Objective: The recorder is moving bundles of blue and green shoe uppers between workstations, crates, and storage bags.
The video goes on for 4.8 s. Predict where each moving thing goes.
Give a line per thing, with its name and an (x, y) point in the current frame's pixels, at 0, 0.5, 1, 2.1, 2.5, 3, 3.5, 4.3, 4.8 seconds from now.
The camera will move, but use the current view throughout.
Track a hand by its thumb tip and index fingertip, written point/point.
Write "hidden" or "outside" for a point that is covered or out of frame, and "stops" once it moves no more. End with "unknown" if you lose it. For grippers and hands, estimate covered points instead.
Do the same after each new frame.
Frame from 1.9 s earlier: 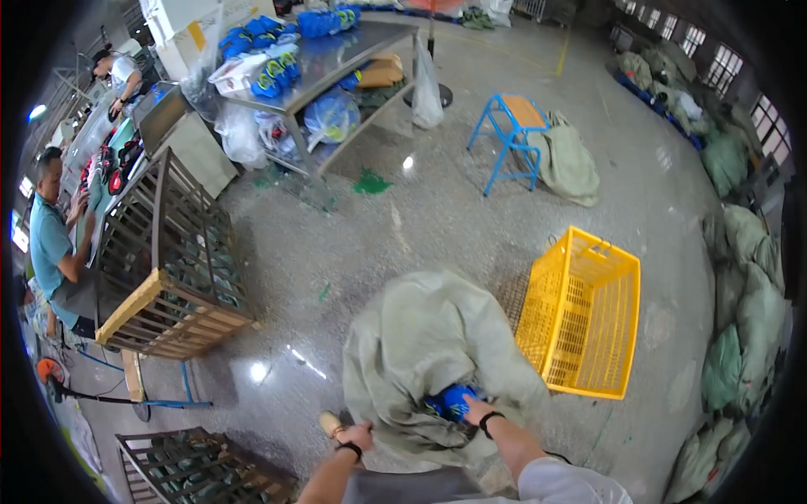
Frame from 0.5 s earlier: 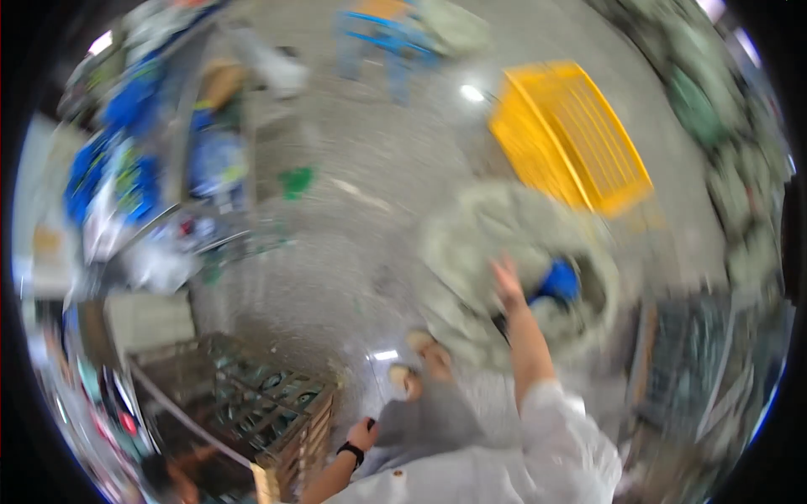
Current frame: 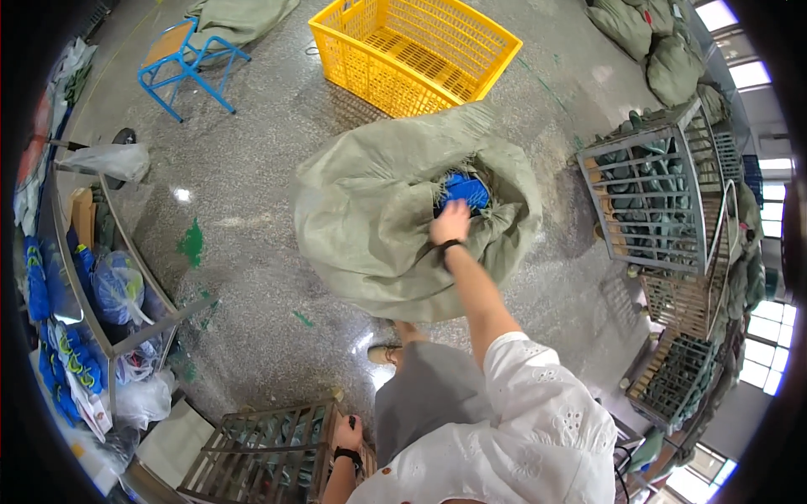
large grey-green woven sack: (410, 217) (415, 238) stops
bundle of blue shoe uppers: (463, 193) (458, 222) (530, 24) hidden hidden (48, 242) (45, 240) (33, 250) (35, 253)
single blue shoe upper with green lining: hidden hidden hidden hidden hidden hidden (69, 411) hidden (105, 418)
small black thread snips: (352, 422) (329, 394) (260, 388) hidden hidden hidden hidden hidden (97, 409)
left hand: (356, 420)/(354, 422) (334, 389)/(332, 390) (263, 385)/(265, 385) (52, 322)/(51, 302) unknown
right hand: (432, 218)/(440, 202) (471, 254)/(476, 250) unknown

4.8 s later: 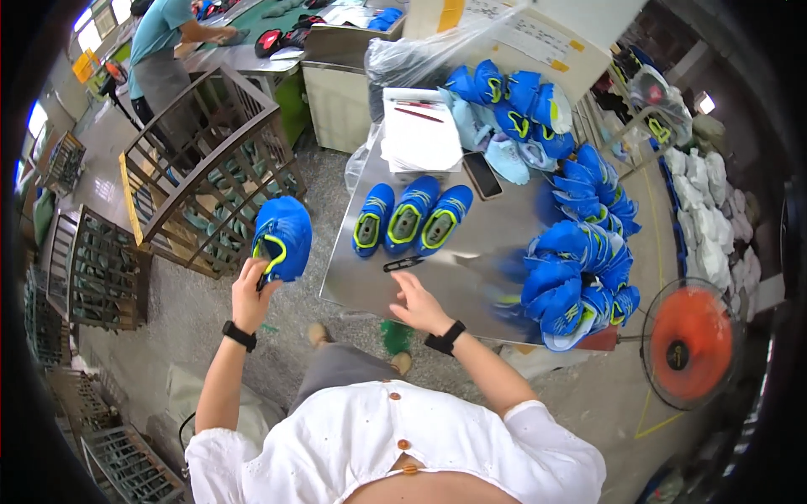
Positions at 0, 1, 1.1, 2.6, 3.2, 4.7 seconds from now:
single blue shoe upper with green lining: (282, 238) (202, 157) (204, 151) (239, 73) (272, 52) (243, 40)
blue shoe on a last: (372, 219) (363, 148) (354, 131) (243, 51) stops
small black thread snips: (262, 282) hidden hidden (236, 84) (257, 65) (227, 109)
left hand: (279, 281)/(268, 266) (184, 194)/(185, 178) (185, 189)/(187, 172) (243, 82)/(236, 79) (263, 62)/(261, 58) (234, 105)/(232, 101)
right hand: (393, 310)/(393, 277) (370, 149)/(378, 146) (360, 134)/(368, 129) (243, 54)/(244, 49) (283, 58)/(282, 61) (262, 38)/(259, 37)

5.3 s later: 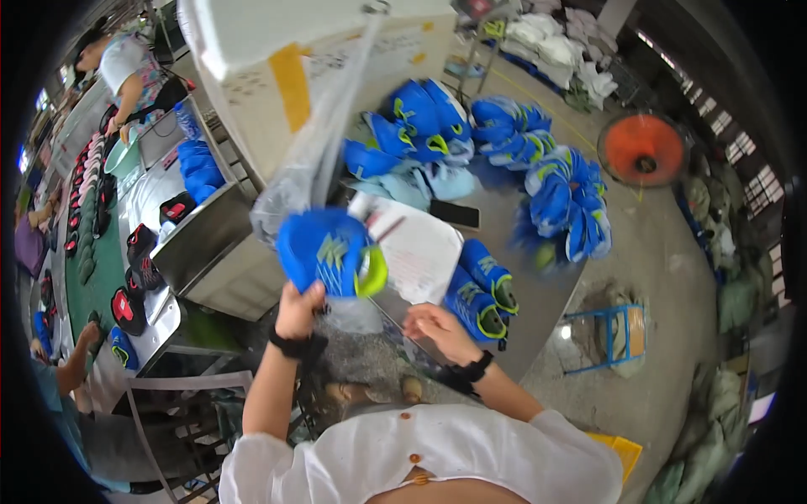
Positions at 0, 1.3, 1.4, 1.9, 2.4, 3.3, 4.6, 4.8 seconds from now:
bundle of blue shoe uppers: (567, 202) (567, 202) (567, 202) (570, 201) (556, 223) (542, 216) (544, 239) (544, 236)
single blue shoe upper with green lining: (330, 255) (394, 221) stops
small black thread snips: hidden (551, 299) (570, 277) (562, 243) (555, 287) (548, 280) hidden hidden
left hand: (321, 284)/(323, 277) (563, 298)/(553, 295) (578, 277)/(566, 264) (575, 245)/(562, 244) (557, 283)/(555, 276) (549, 283)/(543, 283) (525, 217)/(521, 204) (516, 240)/(512, 241)
right hand: (418, 322)/(410, 309) (572, 367)/(572, 358) (585, 353)/(585, 345) (594, 293)/(592, 279) (583, 234)/(579, 223) (588, 220)/(587, 211) (534, 213)/(522, 182) (542, 199)/(530, 176)

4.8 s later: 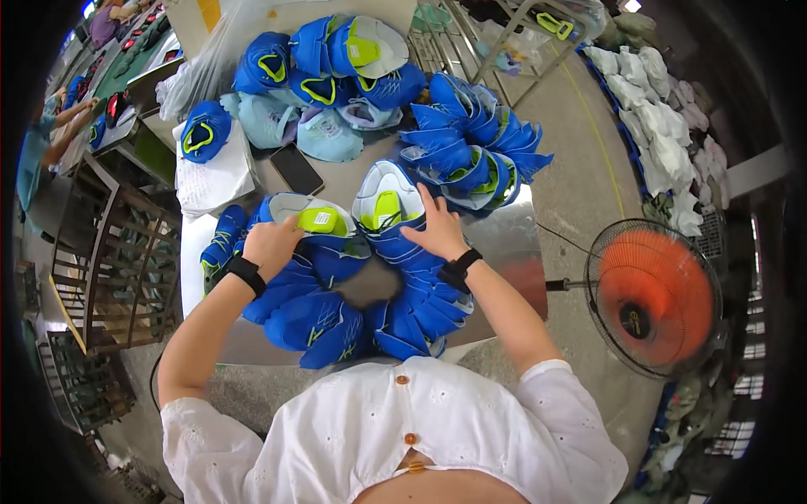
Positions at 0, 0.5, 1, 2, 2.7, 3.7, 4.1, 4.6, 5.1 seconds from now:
bundle of blue shoe uppers: (362, 271) (355, 276) (353, 281) (359, 279) (362, 275) (349, 301) (278, 311) (290, 300) (289, 296)
small black thread snips: hidden hidden (373, 232) (281, 135) (415, 207) hidden hidden hidden hidden
black tying string: hidden (379, 227) (390, 208) hidden (462, 190) hidden hidden hidden hidden
left hand: (296, 236)/(299, 235) (348, 242)/(342, 246) (364, 238)/(354, 237) (292, 138)/(287, 133) (419, 209)/(411, 206) (336, 350)/(304, 323) (283, 364)/(266, 337) (313, 369)/(271, 323) (304, 372)/(262, 318)
right hand: (404, 230)/(417, 192) (382, 232)/(384, 227) (414, 171)/(401, 174) (392, 172)/(391, 153) (499, 163)/(484, 179) (362, 340)/(361, 305) (398, 351)/(393, 342) (333, 307)/(326, 269) (320, 280)/(328, 253)

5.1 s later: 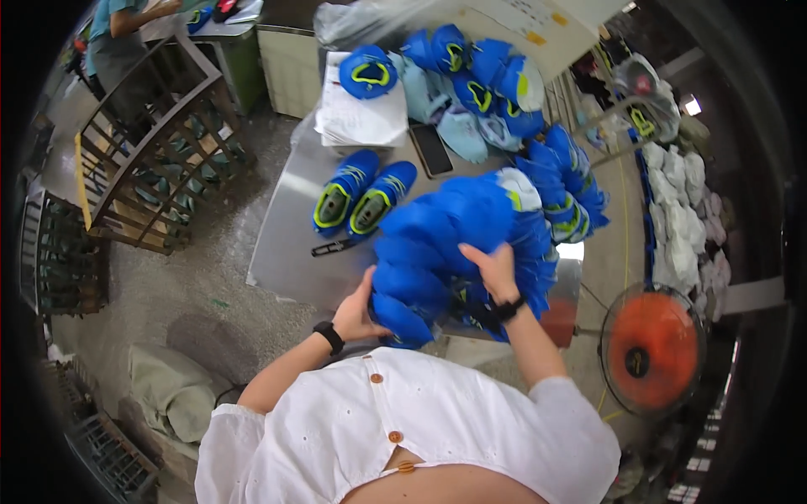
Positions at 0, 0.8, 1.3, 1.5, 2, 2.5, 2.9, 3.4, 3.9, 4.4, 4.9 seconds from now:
bundle of blue shoe uppers: (435, 252) (170, 174) (212, 6) outside outside outside outside outside outside stops
small black thread snips: hidden hidden hidden hidden hidden hidden hidden hidden outside (284, 10) hidden
left hand: (391, 330)/(371, 265) (166, 259)/(148, 205) (186, 80)/(176, 39) outside outside (302, 1)/outside outside (267, 2)/outside outside (293, 10)/(298, 8) (345, 100)/(372, 86)
right hand: (462, 248)/(470, 229) (173, 149)/(191, 127) outside outside outside outside outside outside outside (251, 148)/(259, 146) (223, 236)/(232, 236)

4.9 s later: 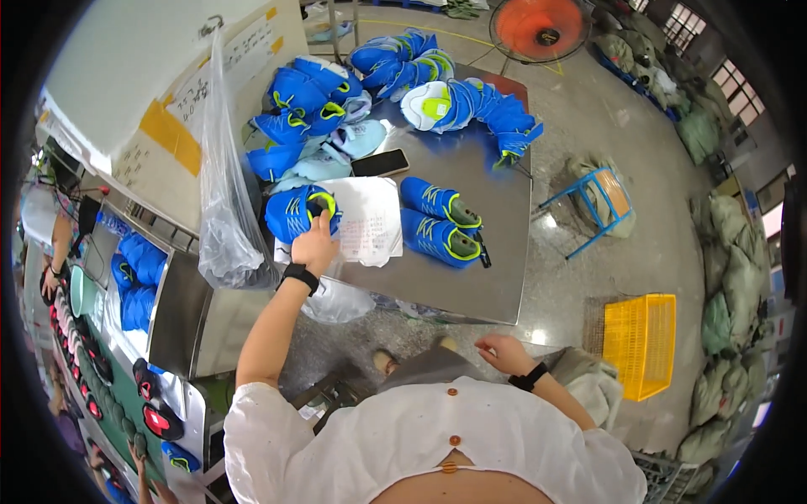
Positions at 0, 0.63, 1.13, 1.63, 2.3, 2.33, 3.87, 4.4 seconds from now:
smaller bundle of blue shoe uppers: (479, 111) (479, 111) (479, 111) (479, 111) (495, 109) (497, 112) outside outside
single blue shoe upper with green lining: (303, 214) (452, 180) (416, 146) (409, 65) (442, 72) (450, 73) outside outside
left hand: (336, 243)/(322, 214) (412, 211)/(439, 205) (430, 158)/(404, 150) (424, 92)/(428, 78) (485, 103)/(485, 97) (494, 107)/(495, 100) outside outside
right hand: (482, 351)/(480, 344) (562, 287)/(557, 283) (530, 241)/(524, 216) (511, 201)/(507, 189) (531, 137)/(534, 144) (538, 123)/(539, 128) outside outside

